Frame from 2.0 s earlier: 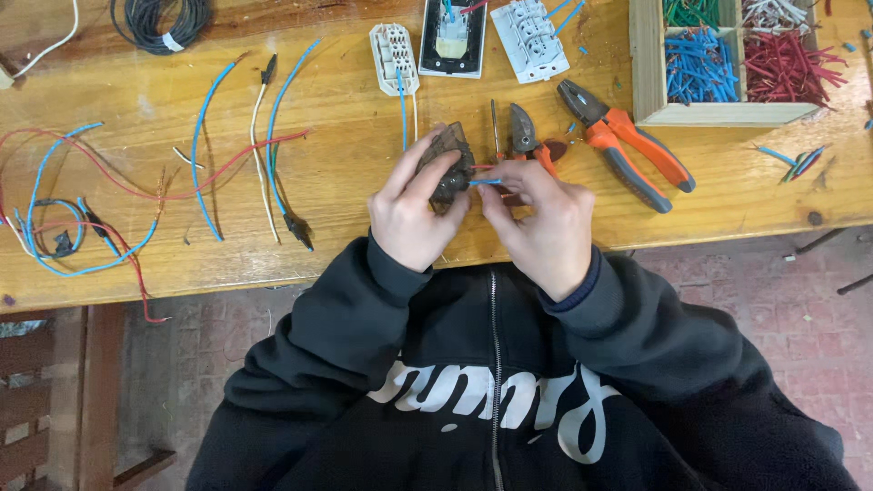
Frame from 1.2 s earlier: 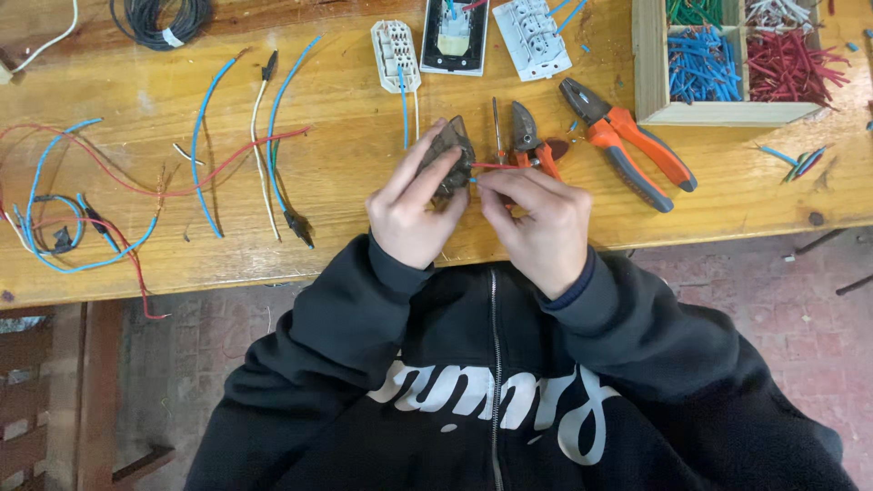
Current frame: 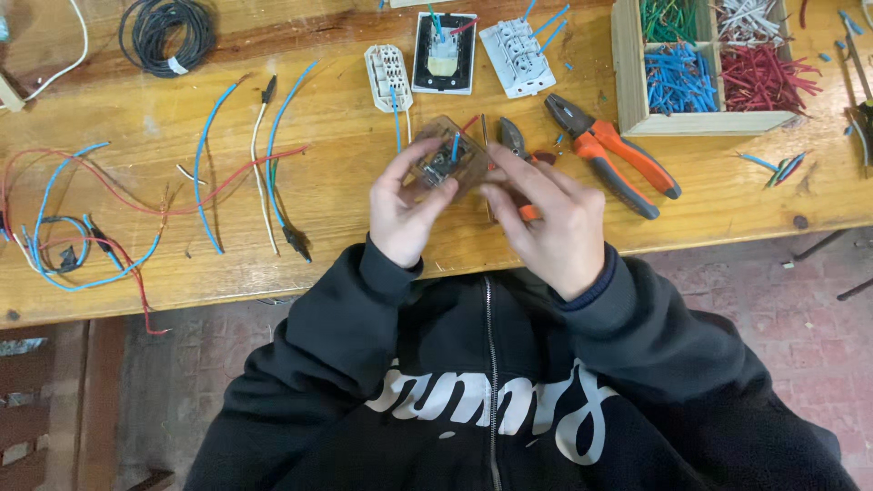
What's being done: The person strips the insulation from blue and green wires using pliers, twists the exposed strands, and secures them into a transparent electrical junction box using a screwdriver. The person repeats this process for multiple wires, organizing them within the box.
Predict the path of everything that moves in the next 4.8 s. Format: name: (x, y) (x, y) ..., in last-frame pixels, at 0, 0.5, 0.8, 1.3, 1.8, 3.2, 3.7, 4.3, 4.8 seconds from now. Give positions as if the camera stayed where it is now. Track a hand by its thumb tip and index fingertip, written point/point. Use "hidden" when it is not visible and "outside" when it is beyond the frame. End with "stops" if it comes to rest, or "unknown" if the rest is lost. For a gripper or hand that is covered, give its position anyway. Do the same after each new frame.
transparent junction box: (447, 157) (422, 161) (415, 155) (413, 155) (412, 156) (414, 151) (411, 145) (420, 151) (424, 152)
short blue wire: (456, 146) (403, 157) (387, 151) (385, 150) (401, 151) (415, 150) (413, 153) (422, 152) (427, 153)
small orange screwdriver: (487, 153) (490, 190) (502, 156) (479, 197) (458, 201) (469, 189) (473, 192) (468, 183) (478, 195)
left hand: (454, 180)/(435, 143) (445, 174)/(407, 125) (394, 163)/(399, 120) (396, 156)/(394, 125) (404, 154)/(390, 131) (408, 161)/(392, 133) (416, 164)/(393, 110) (427, 165)/(409, 120) (432, 166)/(415, 119)
right hand: (485, 182)/(484, 150) (491, 209)/(502, 190) (525, 185)/(520, 160) (507, 212)/(480, 192) (471, 213)/(461, 198) (464, 198)/(473, 186) (462, 201)/(479, 187) (470, 200)/(471, 189) (480, 206)/(484, 196)

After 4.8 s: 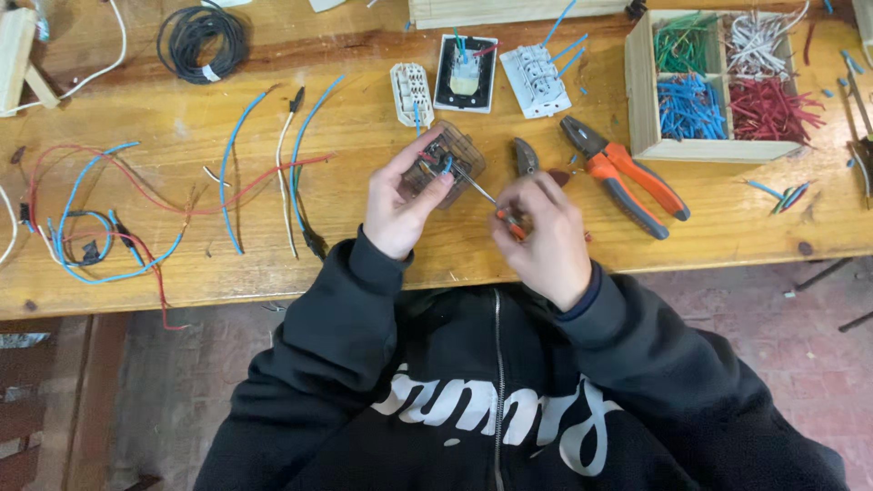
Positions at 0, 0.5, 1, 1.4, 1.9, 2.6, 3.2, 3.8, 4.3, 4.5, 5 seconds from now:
transparent junction box: (446, 162) (440, 162) (440, 161) (438, 158) (434, 155) (431, 160) (433, 163) (436, 160) (423, 159) (424, 158) (452, 176)
short blue wire: (449, 164) (445, 163) (445, 167) (438, 164) (438, 165) (434, 165) (436, 171) (438, 171) (415, 161) (407, 150) (448, 169)
small orange screwdriver: (496, 206) (493, 202) (495, 201) (499, 200) (496, 200) (497, 197) (485, 205) (485, 203) (499, 194) (506, 181) (494, 196)
left hand: (453, 176)/(440, 131) (451, 175)/(437, 131) (451, 178)/(437, 132) (448, 175)/(431, 128) (444, 179)/(424, 128) (441, 180)/(422, 133) (442, 181)/(430, 135) (446, 179)/(430, 129) (426, 167)/(406, 126) (419, 156)/(413, 122) (466, 182)/(455, 143)
right hand: (498, 216)/(503, 207) (481, 218)/(496, 192) (499, 205)/(493, 201) (490, 208)/(502, 196) (482, 209)/(493, 193) (492, 203)/(502, 191) (492, 207)/(471, 196) (479, 213)/(477, 200) (495, 211)/(495, 185) (510, 197)/(505, 175) (487, 199)/(496, 171)

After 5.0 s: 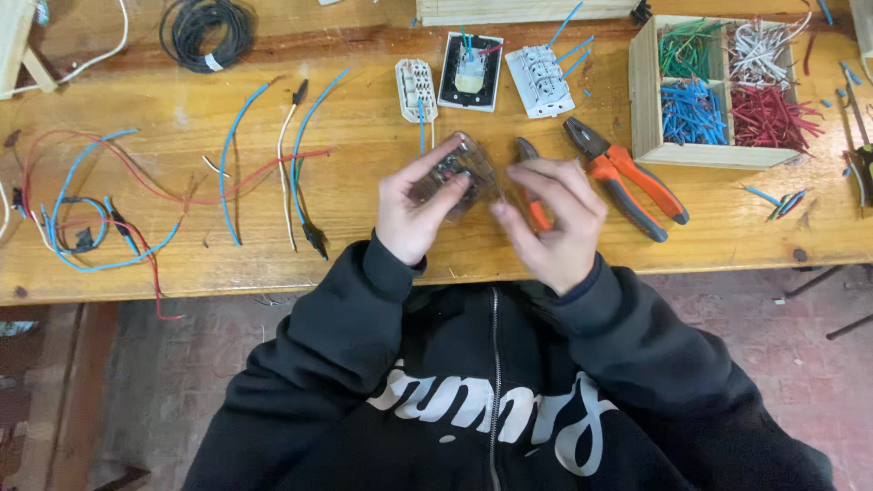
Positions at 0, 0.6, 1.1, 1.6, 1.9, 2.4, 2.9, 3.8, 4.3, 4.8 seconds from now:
transparent junction box: (458, 175) (465, 191) (457, 175) (455, 170) (453, 166) (459, 176) (474, 195) stops
short blue wire: (455, 167) (505, 192) (463, 147) (451, 137) (455, 137) (477, 166) (478, 184) stops
small orange screwdriver: (501, 195) (507, 205) (512, 212) (512, 186) (506, 173) stops
left hand: (473, 180)/(462, 141) (490, 204)/(484, 161) (453, 165)/(453, 134) (435, 160)/(448, 137) (449, 171)/(449, 133) (469, 201)/(449, 157) (479, 221)/(455, 186) (482, 205)/(445, 153) (602, 255)/(602, 226) (684, 195)/(694, 135)
right hand: (494, 198)/(504, 170) (504, 196)/(504, 199) (516, 186)/(509, 174) (510, 211)/(522, 201) (514, 194)/(522, 191) (537, 208)/(547, 186) (539, 198)/(552, 179) (560, 191)/(534, 181) (632, 191)/(628, 184) (747, 82)/(746, 74)

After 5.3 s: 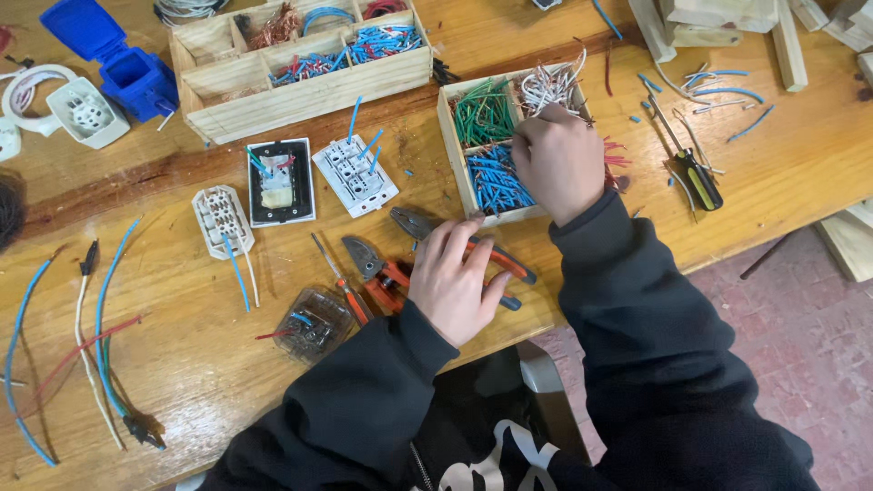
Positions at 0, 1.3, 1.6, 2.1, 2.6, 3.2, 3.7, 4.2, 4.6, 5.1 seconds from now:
short green wire: hidden hidden hidden (374, 294) (273, 405) (257, 433) (246, 434) (260, 439) (263, 441) (258, 431)
left hand: (507, 275)/(487, 244) (503, 270)/(490, 235) (502, 269)/(490, 233) (355, 307)/(359, 291) (261, 417)/(274, 410) (260, 435)/(269, 430) (241, 441)/(253, 439) (255, 441)/(269, 437) (263, 441)/(284, 436) (250, 438)/(262, 425)
right hand: (523, 138)/(521, 136) (458, 100)/(477, 125) (461, 93)/(463, 96) (386, 292)/(384, 283) (286, 400)/(271, 391) (262, 434)/(266, 423) (280, 419)/(266, 429) (263, 425)/(267, 430) (262, 432)/(268, 438) (259, 416)/(272, 416)

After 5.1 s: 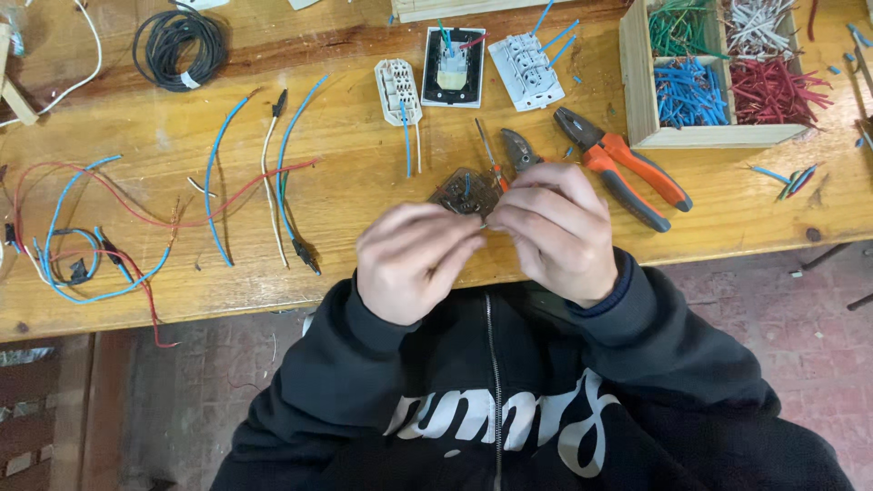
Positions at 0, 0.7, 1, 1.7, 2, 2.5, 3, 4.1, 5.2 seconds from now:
short green wire: (483, 226) (469, 204) (474, 204) (471, 212) (464, 219) (449, 216) (420, 233) (453, 223) (450, 225)
orange and grey combination pliers: (611, 155) (611, 155) (611, 155) (611, 155) (580, 154) (561, 201) (544, 202) (563, 203) (561, 208)
left hand: (474, 232)/(488, 222) (459, 209)/(472, 200) (470, 210)/(476, 202) (471, 214)/(478, 211) (470, 219)/(477, 214) (442, 216)/(457, 214) (437, 229)/(444, 235) (443, 218)/(456, 231) (442, 226)/(451, 218)
right hand: (495, 208)/(492, 220) (523, 176)/(517, 181) (567, 161)/(561, 155) (603, 183)/(637, 158) (582, 177)/(584, 145) (538, 209)/(519, 162) (567, 191)/(512, 180) (588, 189)/(540, 184) (580, 190)/(539, 188)

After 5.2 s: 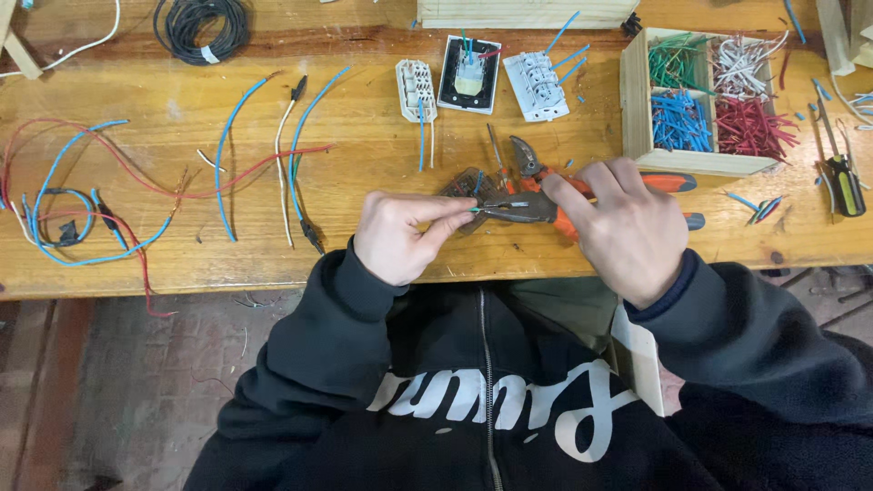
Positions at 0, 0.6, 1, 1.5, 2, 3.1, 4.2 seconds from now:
short green wire: (473, 210) (471, 207) (471, 208) (475, 203) (454, 203) (470, 202) (469, 202)
right hand: (593, 190)/(555, 185) (594, 191)/(558, 186) (595, 197)/(557, 188) (606, 198)/(561, 187) (603, 206)/(562, 188) (598, 220)/(557, 197) (594, 215)/(562, 200)

